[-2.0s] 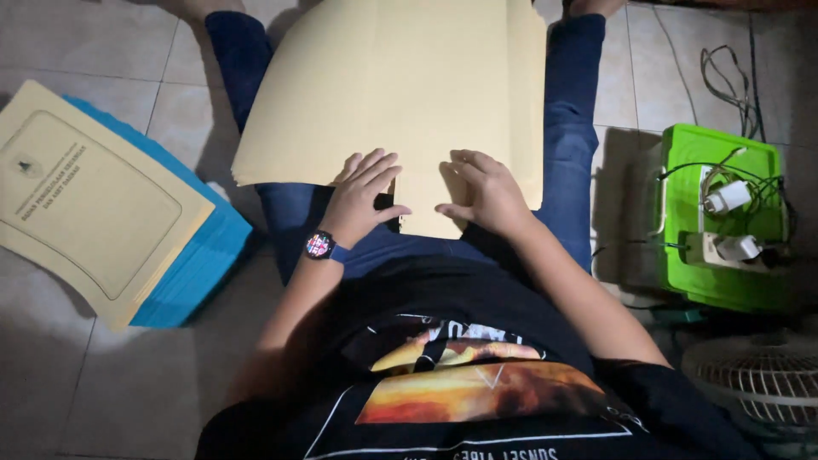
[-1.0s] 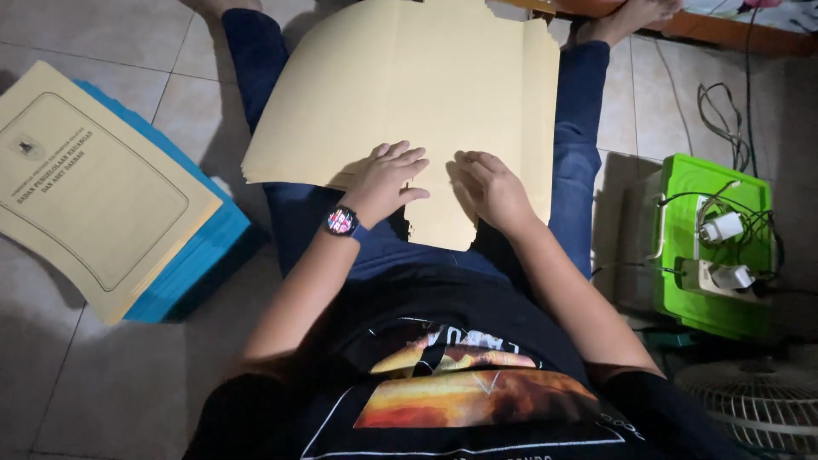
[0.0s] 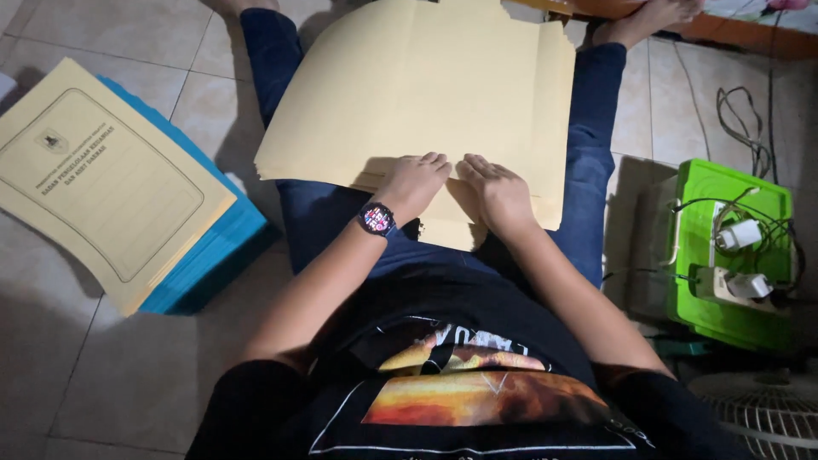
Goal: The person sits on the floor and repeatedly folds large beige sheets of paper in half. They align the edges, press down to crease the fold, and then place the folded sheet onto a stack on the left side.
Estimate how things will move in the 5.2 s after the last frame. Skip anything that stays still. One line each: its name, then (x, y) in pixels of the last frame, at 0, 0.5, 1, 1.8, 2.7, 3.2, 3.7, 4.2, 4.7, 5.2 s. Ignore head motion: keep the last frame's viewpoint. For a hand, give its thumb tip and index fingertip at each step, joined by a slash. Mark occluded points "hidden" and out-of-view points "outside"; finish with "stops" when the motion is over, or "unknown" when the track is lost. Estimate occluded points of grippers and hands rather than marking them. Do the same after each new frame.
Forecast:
beige paper folder sheet: (424, 97) (403, 99) (396, 106) (398, 109) (403, 114) (388, 108) (475, 133) (433, 136) (436, 138) (427, 139)
left hand: (437, 181)/(450, 174) (421, 173)/(453, 161) (422, 200)/(447, 181) (437, 213)/(470, 210) (429, 212)/(464, 210) (447, 197)/(473, 187) (372, 127)/(370, 133) (357, 123)/(327, 94) (389, 130)/(375, 101) (387, 129)/(365, 100)
right hand: (472, 184)/(461, 168) (574, 164)/(547, 147) (489, 183)/(510, 148) (500, 100)/(514, 75) (500, 96)/(513, 74) (546, 101)/(543, 86) (563, 128)/(569, 110) (514, 125)/(517, 108) (409, 103)/(410, 75) (498, 122)/(521, 98)

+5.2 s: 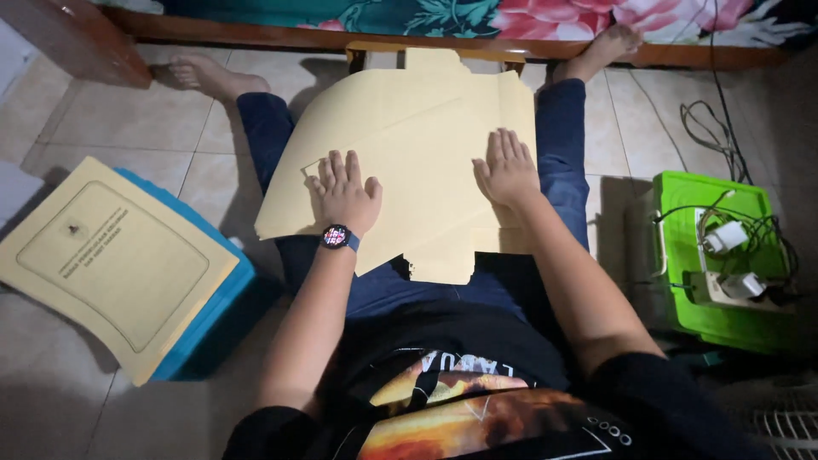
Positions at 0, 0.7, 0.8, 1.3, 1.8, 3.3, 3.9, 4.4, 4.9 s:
beige paper folder sheet: (412, 181) (408, 183) (406, 182) (406, 186) (414, 186) (129, 181) (116, 262) (114, 271) (114, 271)
beige paper folder sheet: hidden hidden hidden hidden hidden (372, 181) (372, 181) (372, 181) (411, 160)
left hand: (373, 178)/(351, 154) (371, 177)/(352, 152) (371, 179)/(352, 152) (373, 180)/(353, 152) (373, 181)/(353, 156) (121, 300)/(91, 302) (146, 351)/(138, 346) (269, 257)/(270, 237) (421, 261)/(408, 227)
right hand: (475, 158)/(494, 134) (387, 165)/(388, 135) (371, 165)/(369, 136) (409, 131)/(425, 105) (469, 191)/(496, 165) (269, 210)/(263, 197) (206, 278)/(212, 246) (404, 201)/(392, 185) (444, 263)/(447, 221)

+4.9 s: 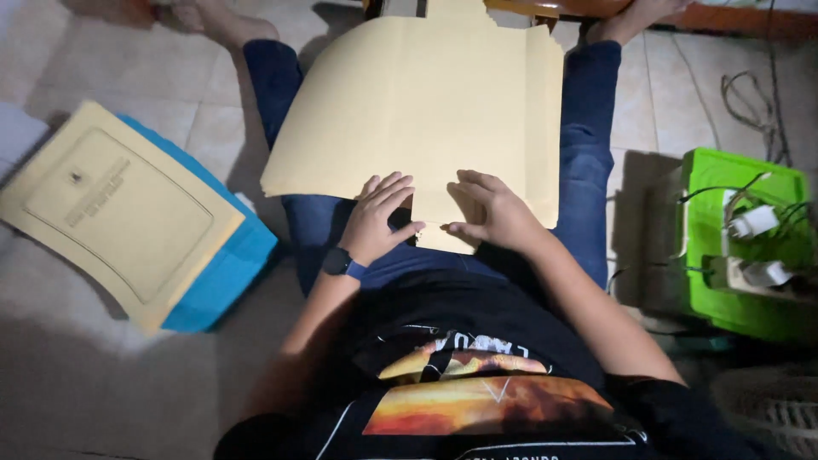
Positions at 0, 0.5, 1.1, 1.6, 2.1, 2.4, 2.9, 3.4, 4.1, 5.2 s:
beige paper folder sheet: (422, 118) (428, 116) (427, 119) (424, 113) (404, 114) (383, 113) (364, 129) (372, 131) (383, 125) (379, 122)
left hand: (426, 226)/(415, 190) (415, 203)/(422, 181) (437, 195)/(436, 173) (425, 189)/(436, 180) (439, 199)/(449, 177) (418, 177)/(438, 164) (424, 206)/(455, 174) (438, 213)/(464, 204) (440, 213)/(466, 204) (411, 202)/(431, 196)
right hand: (450, 230)/(456, 186) (472, 188)/(488, 144) (474, 194)/(463, 178) (455, 188)/(444, 173) (457, 190)/(448, 180) (532, 174)/(573, 129) (460, 203)/(475, 165) (476, 170)/(490, 139) (495, 99)/(512, 77) (536, 131)/(547, 103)

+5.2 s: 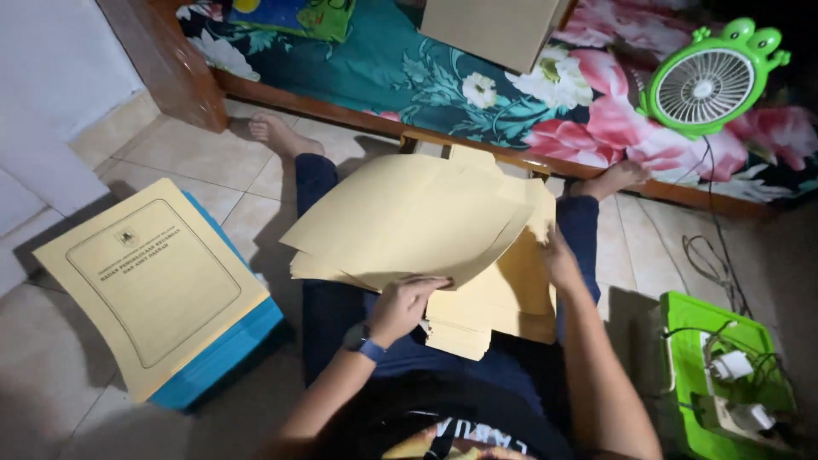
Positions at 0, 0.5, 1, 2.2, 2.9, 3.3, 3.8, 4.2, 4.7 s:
beige paper folder sheet: (415, 220) (495, 240) (443, 253) (439, 255) (444, 249) (452, 240) (343, 171) (128, 245) (149, 266)
left hand: (433, 288)/(451, 286) (382, 240)/(395, 232) (368, 228)/(351, 207) (404, 230)/(395, 211) (432, 282)/(417, 238) (402, 291)/(403, 276) (300, 277)/(305, 289) (136, 329)/(63, 323) (194, 355)/(140, 341)
right hand: (538, 246)/(546, 226) (561, 245)/(561, 234) (521, 249)/(525, 234) (426, 261)/(436, 231) (474, 254)/(491, 229) (509, 234)/(520, 216) (410, 241)/(402, 231) (255, 262)/(254, 235) (251, 315)/(257, 276)

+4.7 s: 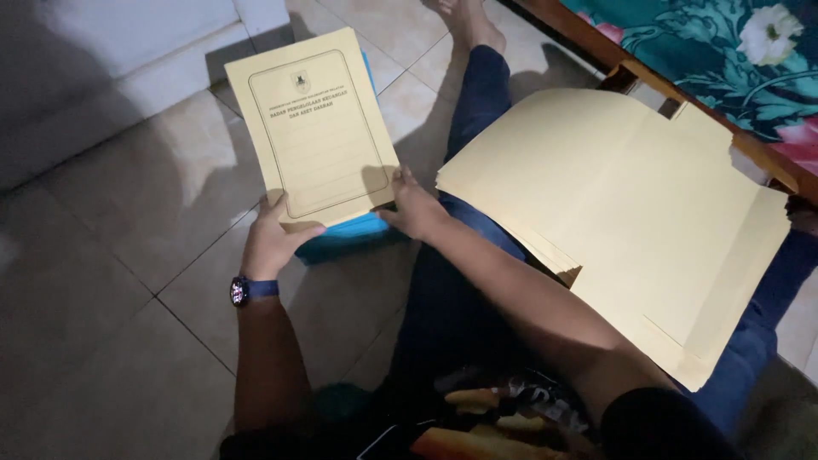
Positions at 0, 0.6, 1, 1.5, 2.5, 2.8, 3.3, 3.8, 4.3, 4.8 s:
beige paper folder sheet: (626, 224) (626, 224) (646, 219) (653, 219) (642, 213) (631, 205) (635, 198) (620, 199) (584, 187) (581, 186)
left hand: (327, 230)/(286, 194) (533, 246)/(545, 236) (570, 291)/(598, 274) (556, 298)/(595, 279) (592, 275)/(604, 262) (593, 278)/(599, 263) (600, 286)/(617, 271) (594, 280)/(625, 287) (602, 307)/(639, 315) (597, 308)/(640, 316)
right hand: (381, 211)/(397, 174) (594, 254)/(599, 226) (605, 332)/(633, 303) (598, 333)/(633, 300) (628, 317)/(637, 290) (614, 309)/(631, 283) (640, 300)/(633, 301) (728, 330)/(722, 310) (629, 315)/(660, 282) (703, 209)/(727, 197)

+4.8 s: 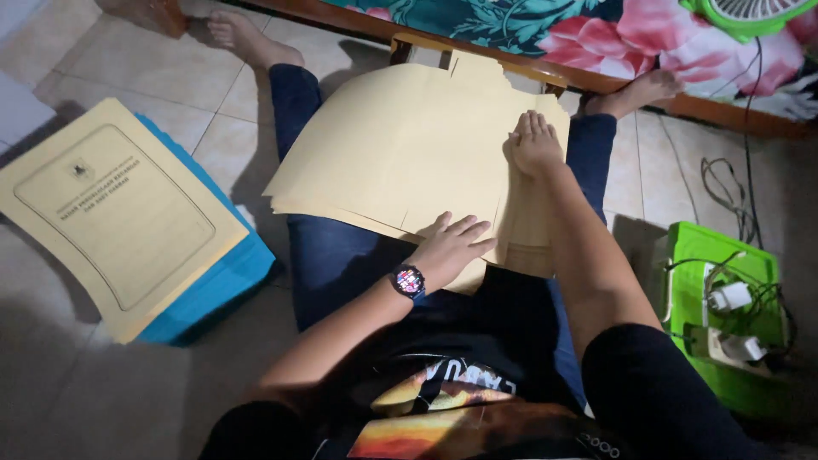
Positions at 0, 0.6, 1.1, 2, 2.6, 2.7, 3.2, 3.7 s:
beige paper folder sheet: (409, 156) (452, 174) (449, 160) (447, 193) (441, 189) (446, 188) (445, 182) (353, 88)
left hand: (464, 251)/(496, 242) (451, 238)/(477, 232) (345, 136)/(338, 124) (401, 159)/(394, 135) (399, 164)/(390, 139) (413, 184)/(407, 157) (411, 235)/(423, 222) (283, 227)/(289, 199)
right hand: (510, 135)/(525, 118) (573, 188)/(594, 164) (555, 151)/(556, 143) (412, 164)/(404, 135) (503, 200)/(522, 180) (502, 202)/(523, 182) (499, 201)/(521, 176) (439, 200)/(435, 173)

